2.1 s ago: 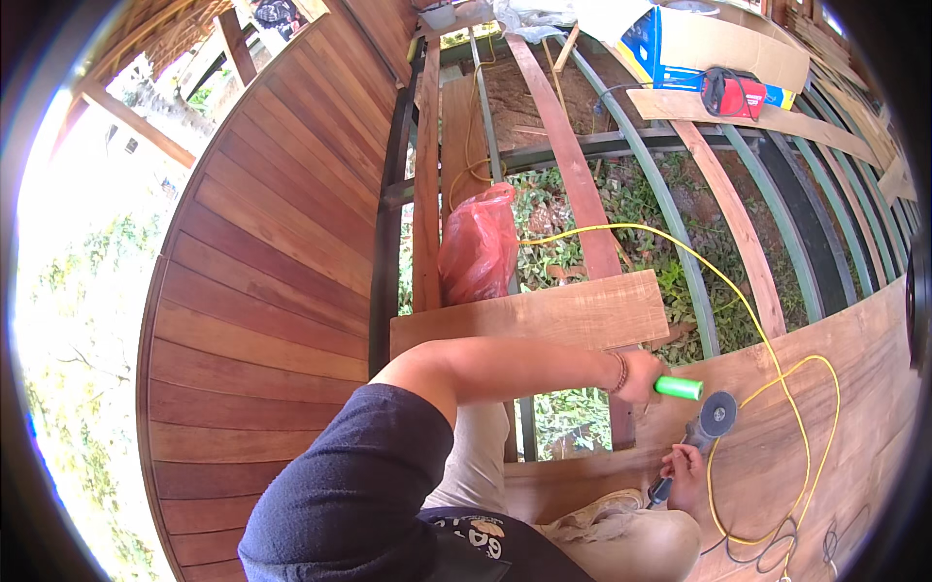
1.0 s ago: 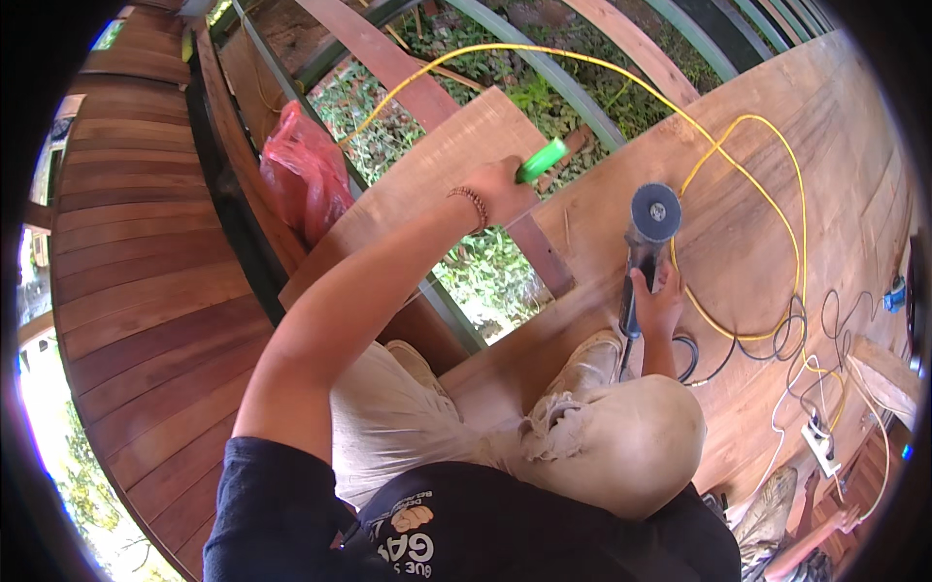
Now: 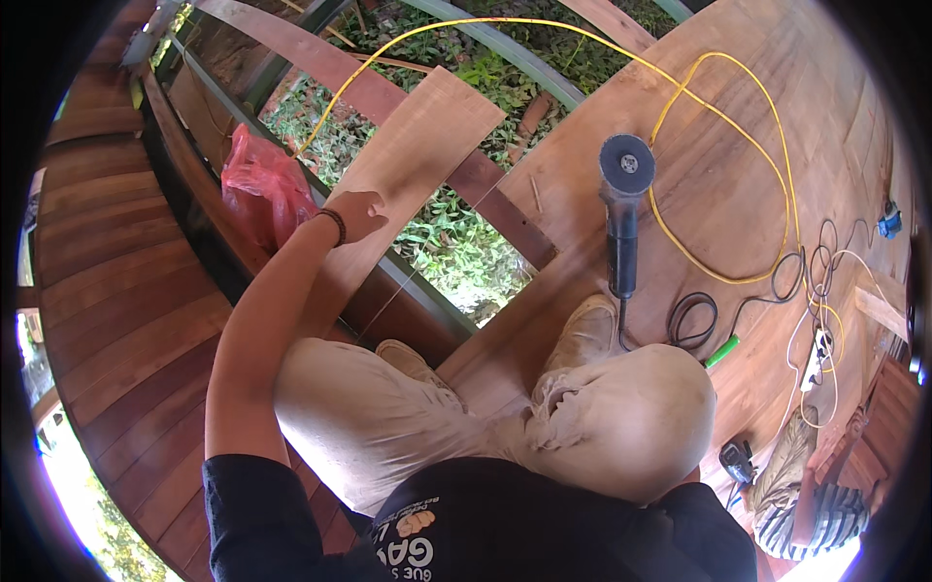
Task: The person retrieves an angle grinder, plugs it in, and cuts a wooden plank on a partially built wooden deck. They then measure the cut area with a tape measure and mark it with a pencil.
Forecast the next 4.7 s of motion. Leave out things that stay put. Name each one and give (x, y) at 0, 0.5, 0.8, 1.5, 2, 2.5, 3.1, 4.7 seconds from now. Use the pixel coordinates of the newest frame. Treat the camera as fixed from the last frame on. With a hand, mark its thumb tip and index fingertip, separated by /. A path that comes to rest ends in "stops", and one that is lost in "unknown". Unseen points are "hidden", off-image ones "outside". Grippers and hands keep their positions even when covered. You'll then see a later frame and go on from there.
angle grinder: (623, 214) (623, 214) (624, 215) (617, 218) (624, 216) (716, 209) (721, 210) (746, 190)
left hand: (383, 218)/(377, 205) (402, 211)/(396, 200) (429, 205)/(424, 191) (627, 305)/(616, 281) (613, 297)/(605, 273) (494, 246)/(488, 215) (513, 369)/(524, 328) outside
right hand: (591, 424)/(590, 408) (636, 269)/(655, 258) (605, 220)/(634, 205) (638, 219)/(615, 211) (590, 236)/(595, 230) (693, 208)/(703, 202) (707, 220)/(728, 227) (866, 293)/(859, 300)

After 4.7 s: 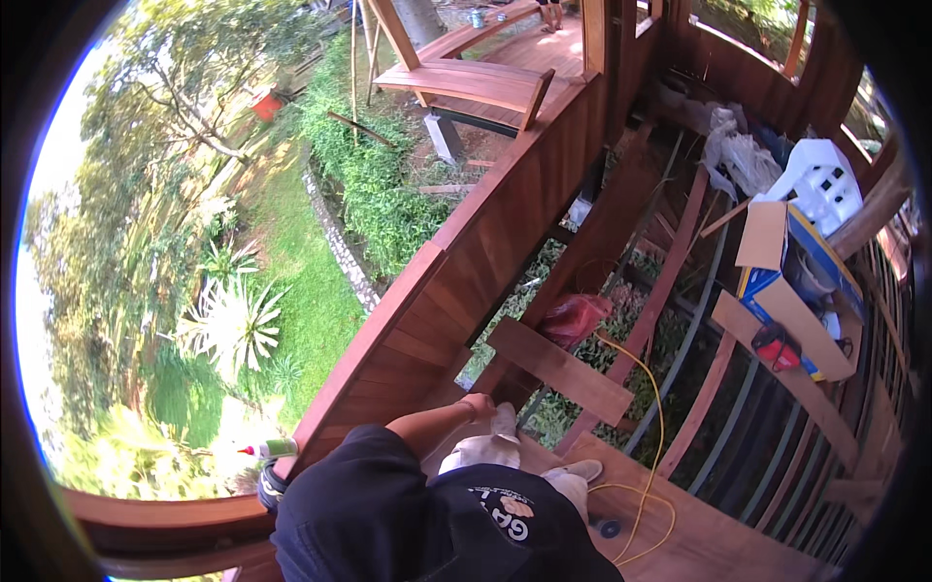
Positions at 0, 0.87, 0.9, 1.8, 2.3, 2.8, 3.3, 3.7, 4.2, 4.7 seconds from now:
left hand: (498, 413)/(493, 414) (556, 453)/(547, 448) (559, 453)/(551, 448) (561, 419)/(558, 420) (567, 345)/(565, 347) (601, 279)/(597, 285) (650, 201)/(650, 206) (653, 180)/(652, 183) (673, 119)/(672, 122) (667, 88)/(666, 92)
right hand: (593, 528)/(590, 530) (647, 559)/(644, 559) (646, 560)/(643, 560) (678, 514)/(676, 516) (728, 414)/(727, 415) (728, 395)/(731, 402) (782, 263)/(780, 266) (777, 204)/(775, 208) (774, 206)/(775, 208) (752, 121)/(752, 126)

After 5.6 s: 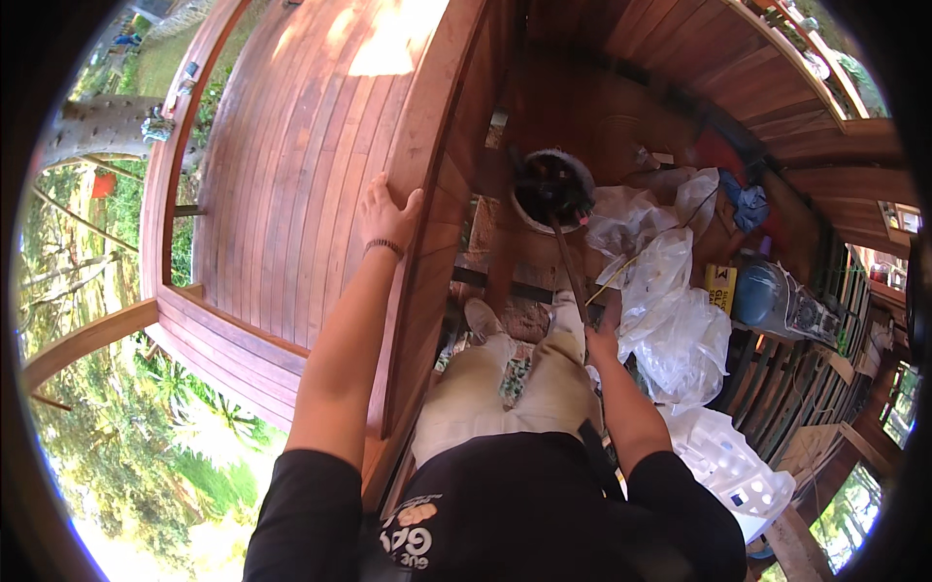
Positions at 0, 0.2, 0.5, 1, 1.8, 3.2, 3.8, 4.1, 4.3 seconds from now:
dark hatchet: hidden hidden hidden hidden hidden hidden (543, 187) (569, 185) (568, 183)
yellow tape measure: hidden hidden hidden hidden hidden (586, 329) (558, 389) (503, 455) (484, 462)
left hand: (414, 193)/(379, 173) (416, 199)/(380, 181) (415, 199)/(381, 176) (545, 242)/(539, 210) (575, 267)/(574, 253) (527, 191)/(511, 183) (529, 189)/(519, 196) (567, 184)/(557, 193) (551, 192)/(543, 196)
right hand: (588, 328)/(598, 327) (577, 324)/(586, 324) (608, 304)/(611, 306) (570, 230)/(564, 236) (561, 217)/(563, 219) (585, 299)/(581, 307) (575, 356)/(570, 362) (527, 429)/(521, 436) (504, 437)/(499, 442)

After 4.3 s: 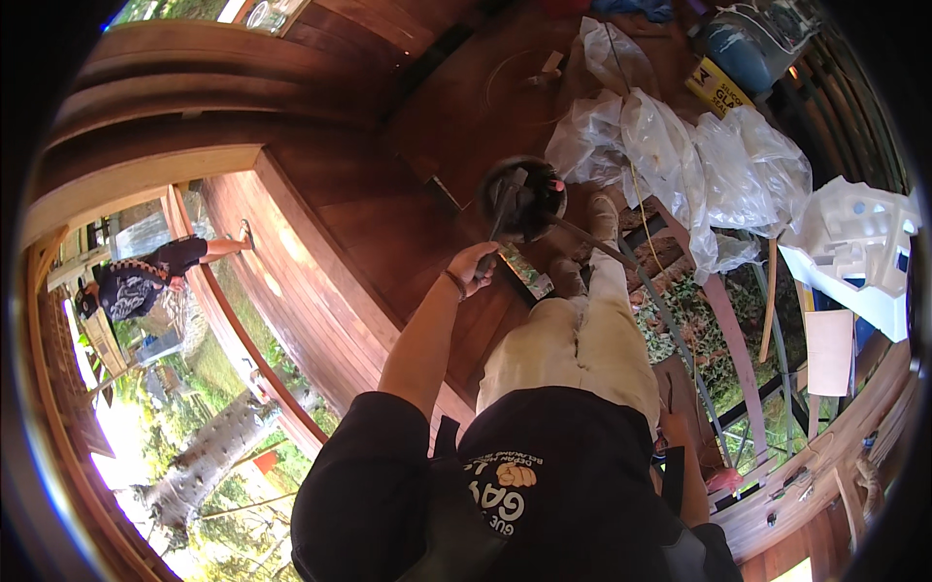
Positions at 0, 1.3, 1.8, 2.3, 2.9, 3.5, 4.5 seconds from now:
dark hatchet: (498, 221) (542, 284) (531, 242) (496, 220) (759, 287) (818, 347) (819, 489)
yellow tape measure: (658, 444) (672, 365) (659, 484) (623, 477) (642, 473) (638, 519) (754, 529)
left hand: (494, 245)/(495, 251) (544, 332)/(544, 334) (539, 265)/(534, 272) (503, 221)/(496, 232) (720, 321)/(715, 293) (809, 352)/(806, 344) (820, 487)/(825, 475)
right hand: (660, 413)/(662, 417) (636, 340)/(648, 330) (663, 442)/(661, 453) (635, 446)/(635, 441) (668, 446)/(659, 452) (659, 520)/(655, 517) (763, 527)/(762, 523)

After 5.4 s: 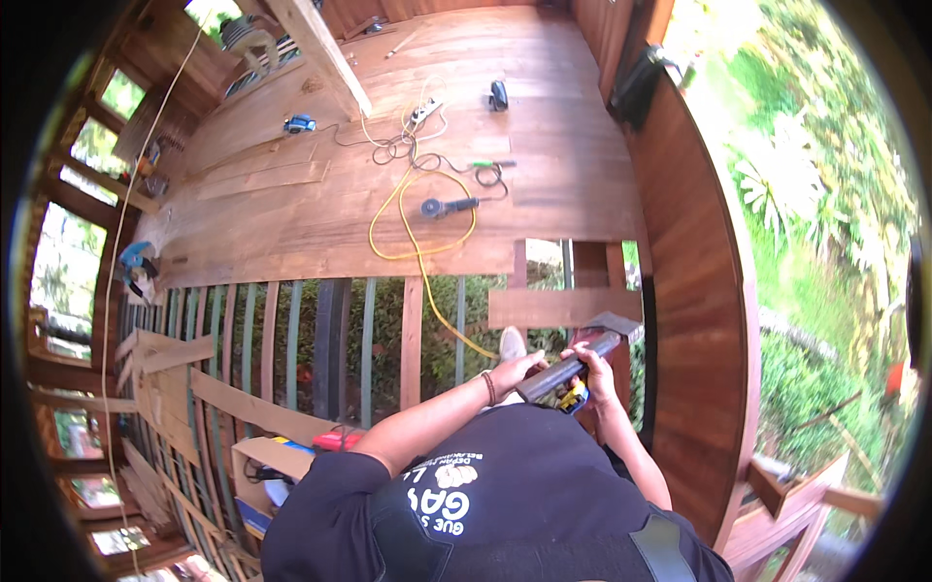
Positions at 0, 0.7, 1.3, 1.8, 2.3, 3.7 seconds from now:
green-handled chisel: (491, 164) (491, 164) (491, 164) (491, 164) (491, 164) (535, 276)
dark hatchet: (578, 361) (524, 106) (500, 71) (508, 121) (496, 142) (496, 144)
yellow tape measure: (572, 397) (538, 141) (533, 137) (587, 183) (554, 203) (557, 197)
left hand: (544, 357)/(553, 371) (529, 136)/(532, 133) (538, 133)/(531, 147) (582, 179)/(588, 193) (558, 201)/(551, 208) (532, 241)/(532, 243)
right hand: (581, 347)/(577, 346) (524, 115)/(521, 126) (493, 82)/(499, 82) (517, 127)/(516, 121) (506, 148)/(508, 142) (492, 161)/(484, 158)

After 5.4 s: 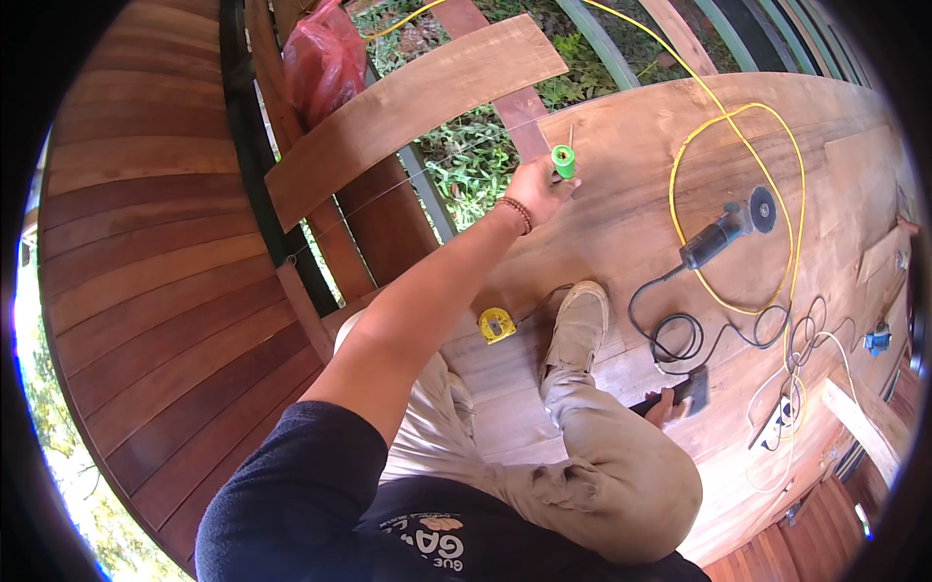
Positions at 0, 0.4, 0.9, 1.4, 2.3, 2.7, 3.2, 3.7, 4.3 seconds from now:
green-handled chisel: (562, 166) (586, 173) (596, 178) (600, 177) (556, 167) (555, 175) (577, 180) (557, 181) (480, 194)
dark hatchet: (674, 397) (665, 252) (660, 210) (722, 246) (684, 233) (677, 204) (693, 220) (688, 227) (662, 371)
left hand: (576, 183)/(571, 169) (590, 188)/(587, 172) (596, 192)/(592, 174) (598, 194)/(596, 175) (564, 184)/(565, 170) (566, 190)/(566, 175) (574, 190)/(573, 176) (561, 195)/(561, 179) (482, 182)/(472, 185)
right hand: (655, 389)/(671, 393) (649, 279)/(672, 252) (642, 237)/(665, 199) (666, 249)/(690, 226) (653, 266)/(678, 232) (646, 242)/(670, 198) (619, 240)/(630, 196) (659, 259)/(680, 230) (638, 381)/(641, 385)

